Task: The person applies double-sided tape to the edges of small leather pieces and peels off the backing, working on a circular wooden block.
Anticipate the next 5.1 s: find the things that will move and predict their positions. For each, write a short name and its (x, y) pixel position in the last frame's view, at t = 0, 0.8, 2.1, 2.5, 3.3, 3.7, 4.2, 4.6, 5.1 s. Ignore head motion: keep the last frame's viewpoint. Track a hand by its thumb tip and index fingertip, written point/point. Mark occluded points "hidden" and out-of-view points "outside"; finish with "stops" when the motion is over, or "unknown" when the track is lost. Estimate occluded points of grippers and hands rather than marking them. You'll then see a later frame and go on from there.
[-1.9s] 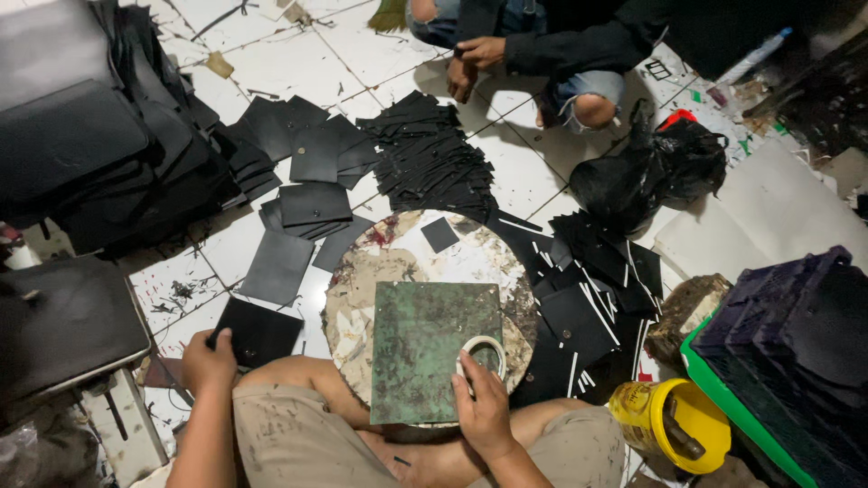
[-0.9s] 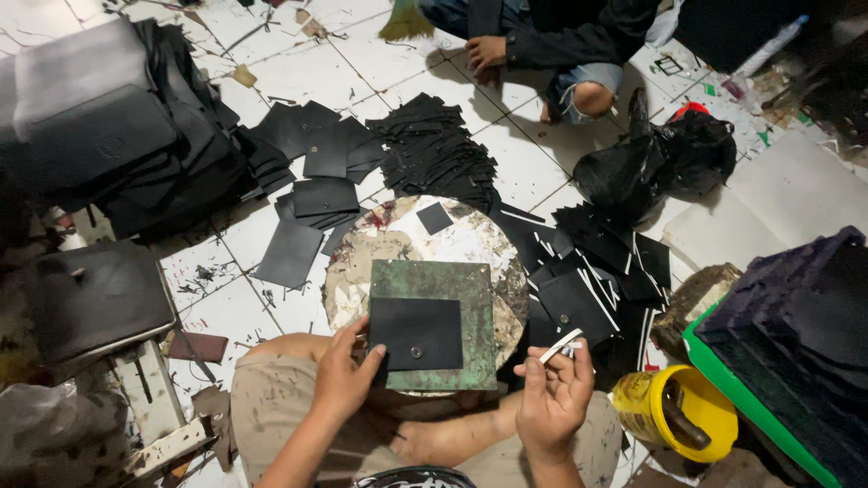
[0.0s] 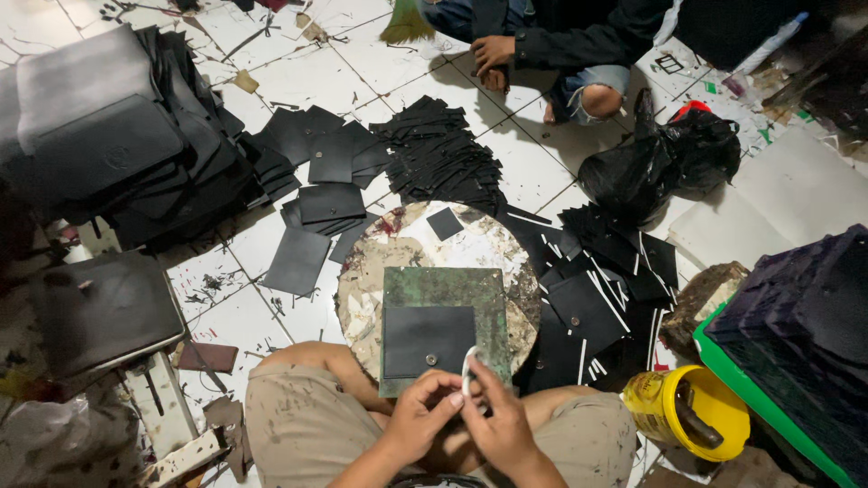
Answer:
white double-sided tape roll: (469, 373) (435, 374) (466, 402) (463, 379) (479, 370) (466, 378) (454, 409) (467, 426) (483, 442)
left hand: (460, 397)/(466, 387) (427, 383)/(430, 387) (462, 403)/(471, 406) (453, 389)/(466, 376) (471, 390)/(478, 368) (460, 393)/(461, 377) (464, 403)/(464, 402) (464, 412)/(452, 415) (419, 367)/(417, 374)
right hand: (467, 399)/(472, 361) (442, 387)/(439, 366) (531, 374)/(522, 388) (527, 390)/(517, 397) (473, 419)/(486, 406) (473, 415)/(480, 395) (473, 417)/(467, 405) (474, 424)/(468, 418) (485, 416)/(481, 416)

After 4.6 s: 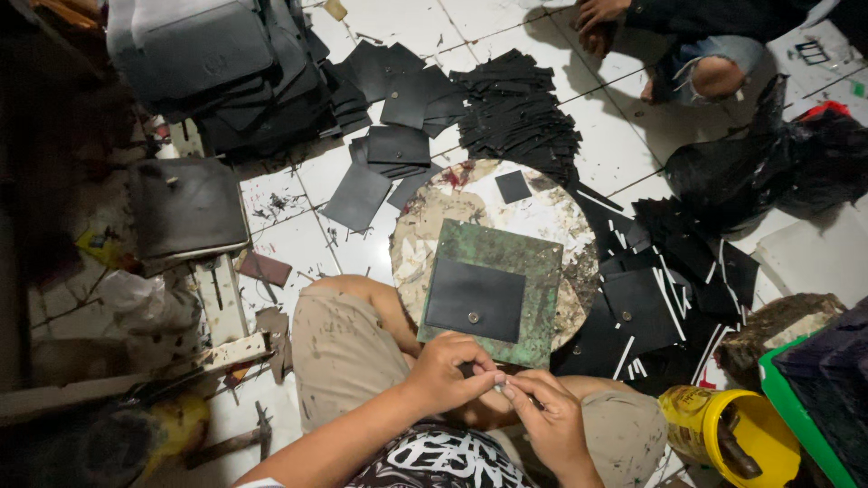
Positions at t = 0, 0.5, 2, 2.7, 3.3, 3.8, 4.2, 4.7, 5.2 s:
white double-sided tape roll: (503, 389) (512, 408) (535, 375) (480, 380) (427, 332) (404, 344) (462, 377) (509, 372) (559, 397)
black leather piece with snap button: (476, 300) (476, 300) (476, 300) (476, 300) (476, 300) (476, 300) (476, 300) (476, 303) (492, 340)
left hand: (504, 375)/(491, 376) (467, 323)/(463, 328) (380, 274)/(360, 275) (383, 274)/(361, 273) (381, 273)/(362, 271) (380, 272)/(362, 270) (382, 274)/(364, 272) (424, 298)/(423, 275) (491, 387)/(505, 349)
right hand: (509, 390)/(504, 382) (519, 385)/(514, 384) (558, 346)/(559, 348) (483, 353)/(489, 351) (449, 326)/(459, 307) (402, 349)/(408, 318) (464, 358)/(470, 341) (504, 362)/(501, 352) (550, 362)/(547, 357)

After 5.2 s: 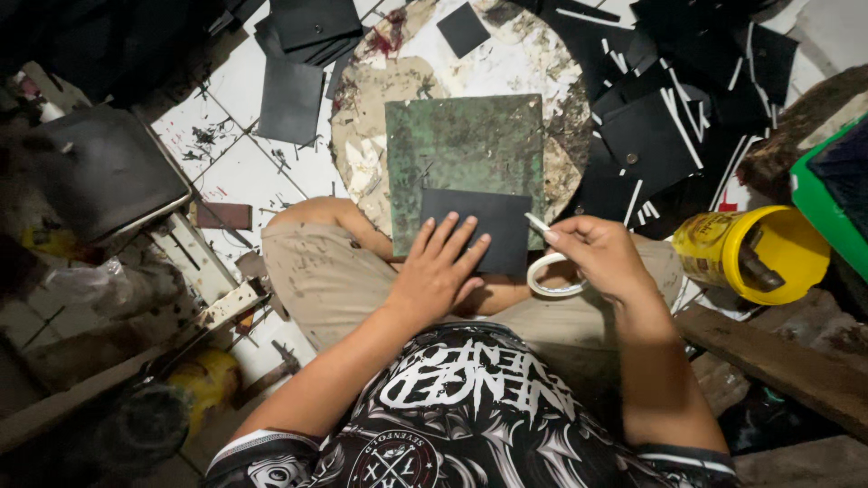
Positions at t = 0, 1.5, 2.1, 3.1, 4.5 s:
white double-sided tape roll: (556, 275) (529, 266) (527, 264) (530, 261) (521, 265)
left hand: (483, 282)/(489, 240) (470, 261)/(459, 186) (417, 199)/(384, 153) (372, 193)/(326, 167) (462, 288)/(456, 219)
right hand: (540, 242)/(538, 235) (505, 226)/(505, 229) (503, 219)/(505, 230) (508, 217)/(512, 229) (499, 231)/(501, 239)

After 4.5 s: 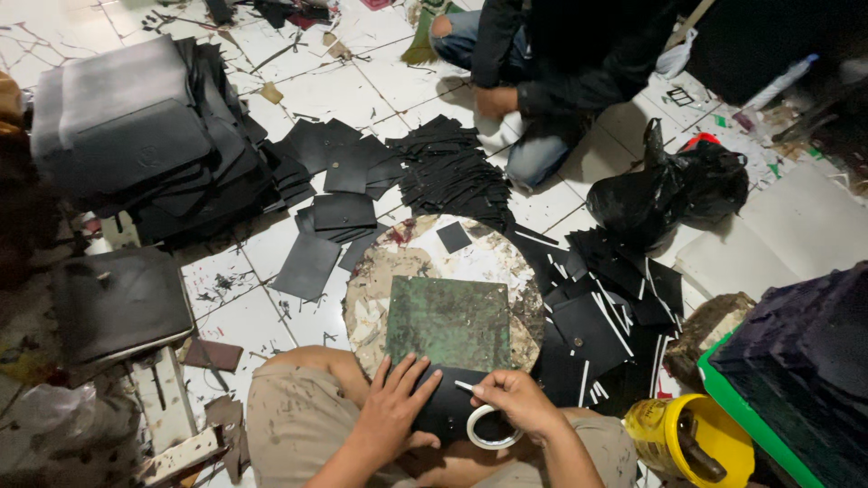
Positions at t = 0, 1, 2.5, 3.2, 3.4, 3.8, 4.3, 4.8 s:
white double-sided tape roll: (494, 426) (489, 427) (488, 425) (400, 377) (332, 377) (460, 389) (468, 410) (461, 421)
black leather piece with snap button: (454, 403) (449, 403) (447, 405) (454, 415) (452, 415) (448, 415) stops
left hand: (438, 447)/(440, 374) (437, 446)/(448, 392) (429, 445)/(432, 399) (424, 442)/(429, 397) (383, 393)/(397, 388) (429, 445)/(432, 404) (437, 450)/(441, 406) (438, 452)/(429, 394)
right hand: (474, 390)/(476, 399) (470, 393)/(473, 402) (476, 388)/(482, 401) (391, 338)/(394, 346) (364, 407)/(359, 389) (445, 376)/(446, 382) (448, 382)/(446, 385) (443, 390)/(441, 394)

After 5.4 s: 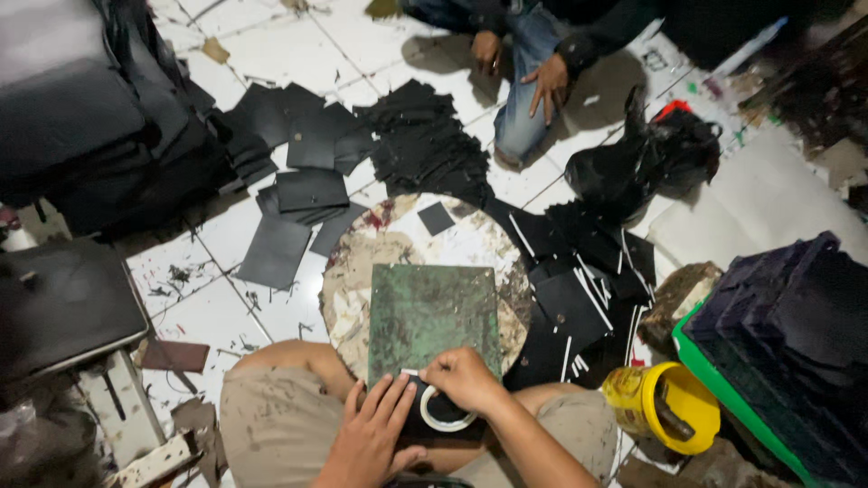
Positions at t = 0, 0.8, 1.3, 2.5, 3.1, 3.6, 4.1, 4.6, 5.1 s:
white double-sided tape roll: (448, 407) (572, 347) (472, 379) (459, 406) (465, 410) (461, 406) (457, 410) (457, 412) (494, 410)
left hand: (426, 453)/(413, 387) (423, 432)/(419, 388) (427, 433)/(416, 387) (449, 428)/(467, 414) (438, 456)/(425, 391) (437, 449)/(424, 388) (436, 452)/(420, 393) (437, 449)/(421, 393) (438, 463)/(419, 395)
right hand: (422, 373)/(429, 386) (598, 318)/(594, 322) (465, 354)/(465, 360) (441, 372)/(446, 378) (449, 374)/(453, 382) (444, 380)/(442, 380) (437, 385)/(436, 388) (435, 387)/(433, 388) (478, 398)/(474, 399)

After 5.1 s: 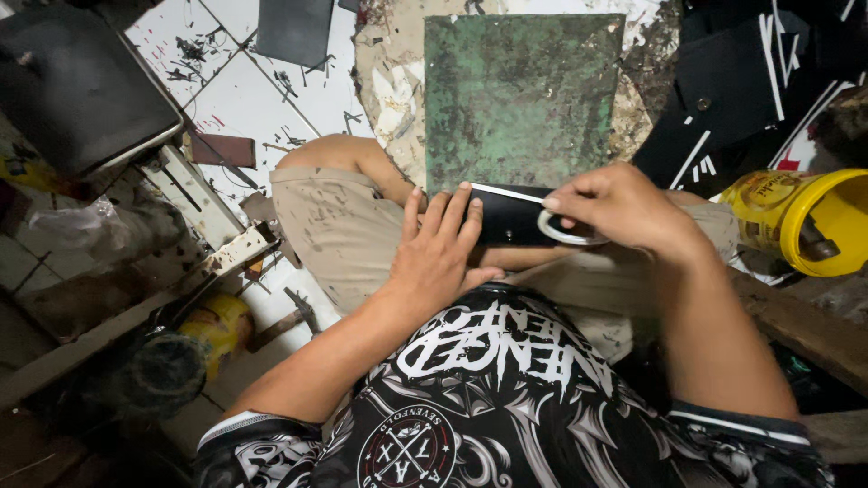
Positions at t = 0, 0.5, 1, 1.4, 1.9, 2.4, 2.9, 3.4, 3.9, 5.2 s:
white double-sided tape roll: (572, 225) (587, 231) (583, 232) (583, 232) (601, 231) (598, 235) (595, 234) (594, 230) (605, 216) (624, 140)
left hand: (497, 275)/(478, 205) (503, 275)/(477, 204) (510, 268)/(496, 187) (525, 269)/(519, 190) (524, 268)/(519, 192) (526, 267)/(523, 192) (549, 271)/(572, 191) (562, 212)/(568, 184) (582, 202)/(586, 192) (555, 192)/(569, 179)
right hand: (554, 211)/(548, 210) (572, 200)/(570, 196) (565, 196)/(568, 193) (563, 198)/(566, 194) (581, 199)/(584, 193) (579, 200)/(583, 195) (574, 198)/(582, 196) (584, 198)/(582, 192) (595, 196)/(597, 187) (604, 157)/(632, 105)

